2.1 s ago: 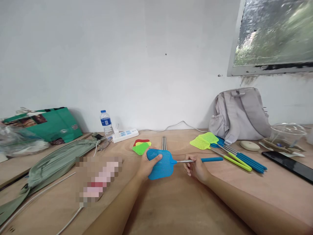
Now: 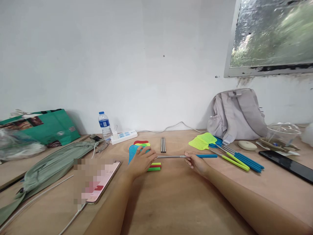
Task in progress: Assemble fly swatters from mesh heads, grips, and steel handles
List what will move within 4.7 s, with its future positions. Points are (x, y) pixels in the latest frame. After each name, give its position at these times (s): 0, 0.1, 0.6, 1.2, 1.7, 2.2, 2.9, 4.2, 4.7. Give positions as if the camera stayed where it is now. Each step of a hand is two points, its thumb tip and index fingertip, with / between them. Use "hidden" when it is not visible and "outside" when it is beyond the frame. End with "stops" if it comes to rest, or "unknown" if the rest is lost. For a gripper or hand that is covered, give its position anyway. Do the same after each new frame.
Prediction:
blue fly swatter: (173, 157) (173, 155) (174, 152) (178, 159) (175, 154) (172, 162) (166, 154) (173, 159) (176, 160)
left hand: (153, 159)/(157, 159) (152, 158)/(155, 158) (157, 157)/(159, 156) (159, 161)/(162, 159) (151, 154)/(152, 152) (169, 165)/(167, 164) (145, 157)/(146, 159) (142, 163)/(145, 163) (142, 164)/(145, 164)
right hand: (184, 153)/(190, 161) (187, 150)/(192, 159) (174, 178)/(172, 173) (184, 161)/(182, 161) (189, 159)/(188, 161) (184, 163)/(183, 165) (196, 152)/(196, 154) (216, 153)/(210, 150) (219, 154)/(211, 150)

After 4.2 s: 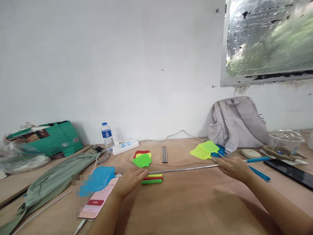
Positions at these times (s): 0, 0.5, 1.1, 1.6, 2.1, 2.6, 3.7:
blue fly swatter: (175, 170) (178, 171) (178, 170) (173, 164) (171, 164) (167, 166) (173, 166)
left hand: (144, 175)/(147, 175) (143, 176)/(147, 176) (143, 175)/(144, 176) (136, 167)/(136, 166) (129, 164)/(126, 165) (119, 170)/(120, 173) (137, 170)/(138, 168)
right hand: (220, 163)/(213, 160) (222, 164)/(213, 159) (222, 164)/(214, 161) (224, 163)/(227, 165) (228, 164)/(231, 166) (225, 165)/(232, 166) (220, 163)/(219, 162)

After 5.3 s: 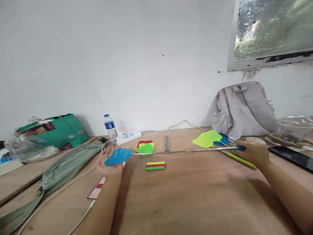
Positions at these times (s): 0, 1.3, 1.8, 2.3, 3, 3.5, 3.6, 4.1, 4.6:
blue fly swatter: (181, 151) (178, 151) (180, 151) (176, 153) (172, 157) stops
left hand: (101, 157)/(107, 152) (116, 154)/(109, 151) (122, 153)/(118, 149) (129, 153)/(124, 149) (137, 154)/(130, 149) (139, 152)/(131, 147) (139, 152)/(131, 147) (139, 150)/(133, 144) (140, 148)/(132, 142)
right hand: (231, 150)/(237, 150) (223, 150)/(226, 150) (223, 150)/(225, 151) (214, 154)/(215, 158) (205, 163)/(204, 167) (208, 162)/(208, 166) (209, 164)/(209, 168) (208, 167)/(207, 169) (206, 163)/(204, 167)

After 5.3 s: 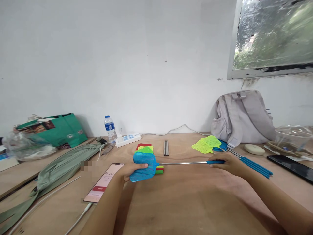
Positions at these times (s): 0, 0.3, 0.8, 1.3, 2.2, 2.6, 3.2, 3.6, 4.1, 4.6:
blue fly swatter: (178, 163) (178, 167) (177, 165) (178, 170) (224, 150) (219, 154) stops
green mesh swatter head: (145, 151) (145, 151) (145, 151) (145, 151) (145, 151) (145, 151) (145, 151) (142, 154) (147, 149) (149, 135)
steel telescopic handle: (168, 148) (168, 148) (168, 148) (168, 148) (168, 148) (168, 148) (168, 148) (168, 149) (173, 150) (182, 140)
left hand: (148, 164)/(150, 159) (147, 167)/(148, 158) (153, 166)/(153, 158) (161, 170)/(158, 158) (141, 154)/(141, 155) (142, 156)/(142, 157) (141, 161)/(146, 157) (141, 164)/(148, 154) (141, 160)/(148, 152) (142, 159)/(148, 155)
right hand: (210, 166)/(208, 164) (212, 171)/(222, 180) (204, 170)/(205, 174) (196, 175)/(197, 180) (231, 156)/(231, 156) (200, 164)/(196, 163) (170, 157)/(167, 155) (170, 157)/(170, 156) (177, 154)/(175, 152) (180, 147)/(182, 148)

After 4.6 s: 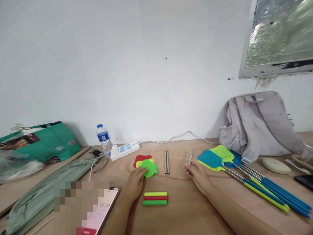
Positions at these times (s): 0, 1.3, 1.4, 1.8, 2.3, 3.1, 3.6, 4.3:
green mesh swatter head: (148, 169) (152, 179) (153, 179) (155, 181) (155, 183) (156, 184) (154, 184) (135, 169)
steel telescopic handle: (190, 160) (189, 179) (188, 181) (187, 182) (188, 184) (187, 187) (184, 187) (160, 188)
left hand: (142, 176)/(149, 170) (146, 176)/(147, 171) (149, 176)/(149, 170) (151, 177)/(150, 171) (153, 180)/(152, 174) (159, 185)/(155, 181) (154, 183)/(152, 179) (160, 180)/(161, 180)
right hand: (186, 163)/(189, 162) (194, 184)/(190, 184) (193, 187)/(187, 185) (193, 187)/(187, 185) (196, 189)/(189, 185) (194, 190)/(189, 190) (189, 190)/(189, 195) (169, 188)/(162, 189)

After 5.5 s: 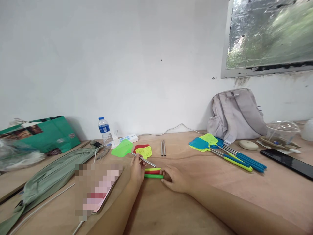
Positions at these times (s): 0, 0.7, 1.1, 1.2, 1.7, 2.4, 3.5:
green mesh swatter head: (123, 149) (126, 154) (138, 159) (137, 157) (135, 162) (143, 162) (154, 129)
steel telescopic handle: (144, 160) (148, 159) (173, 165) (171, 165) (172, 162) (177, 168) (172, 156)
green handle grip: (154, 176) (173, 166) (196, 163) (198, 169) (197, 168) (194, 172) (180, 169)
left hand: (140, 152)/(140, 156) (144, 153)/(144, 157) (169, 163)/(168, 164) (168, 162)/(167, 163) (166, 162)/(165, 162) (168, 162)/(175, 160) (161, 136)/(163, 136)
right hand: (164, 181)/(161, 177) (183, 161)/(181, 163) (192, 163)/(190, 164) (192, 167)/(190, 167) (192, 169)/(189, 167) (190, 174)/(187, 170) (182, 172)/(180, 168)

